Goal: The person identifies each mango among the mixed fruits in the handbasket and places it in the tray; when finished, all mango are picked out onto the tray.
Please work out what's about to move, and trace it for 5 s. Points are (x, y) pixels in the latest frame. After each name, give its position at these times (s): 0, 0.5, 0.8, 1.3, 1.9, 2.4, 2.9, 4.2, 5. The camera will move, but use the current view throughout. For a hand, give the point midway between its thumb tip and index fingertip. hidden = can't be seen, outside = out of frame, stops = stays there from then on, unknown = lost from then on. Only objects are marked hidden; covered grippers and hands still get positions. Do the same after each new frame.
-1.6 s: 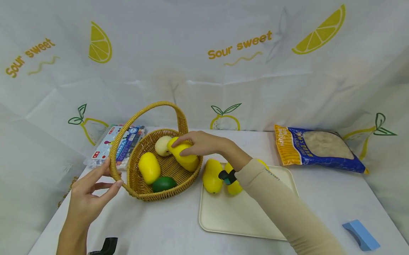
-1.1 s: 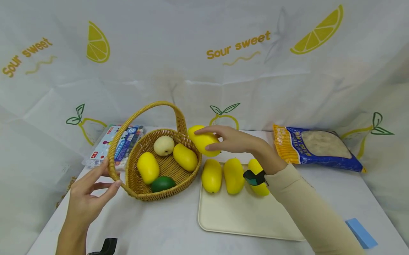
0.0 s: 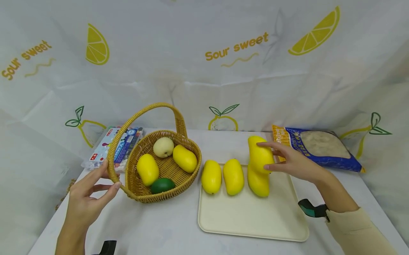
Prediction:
yellow mango: (261, 155) (279, 168) (284, 171) (281, 179) (278, 179) stops
right hand: (266, 157) (284, 169) (289, 171) (287, 179) (283, 180) (284, 180) (285, 180) (250, 156) (203, 156)

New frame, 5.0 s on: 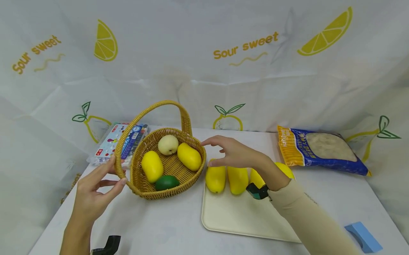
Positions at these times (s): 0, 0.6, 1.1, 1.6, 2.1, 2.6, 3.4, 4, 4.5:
yellow mango: (189, 157) (189, 157) (190, 158) (190, 158) (188, 160) (187, 161) (184, 158) (191, 147) (213, 144)
right hand: (209, 155) (189, 151) (183, 149) (182, 150) (184, 157) (183, 158) (180, 154) (187, 142) (211, 137)

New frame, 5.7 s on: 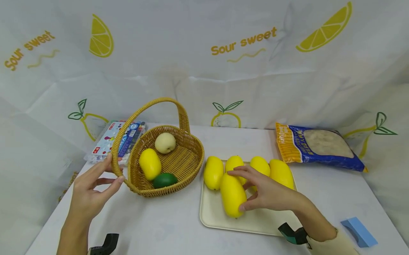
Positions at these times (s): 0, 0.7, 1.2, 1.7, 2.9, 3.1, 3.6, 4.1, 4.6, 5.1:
yellow mango: (233, 196) (218, 204) (221, 209) (220, 210) (224, 215) stops
right hand: (238, 190) (231, 203) (230, 200) (229, 202) (228, 174) (218, 166) (193, 153) (167, 153) (150, 155) (143, 161)

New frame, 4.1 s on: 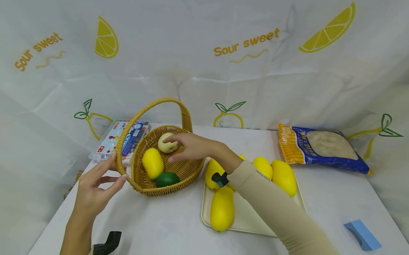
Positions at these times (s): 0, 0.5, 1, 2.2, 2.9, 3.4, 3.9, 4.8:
yellow mango: (153, 163) (153, 163) (153, 165) (153, 164) (158, 153) (180, 144) (218, 142) (261, 186)
right hand: (170, 152) (153, 154) (146, 160) (150, 162) (156, 155) (179, 147) (220, 145) (264, 190)

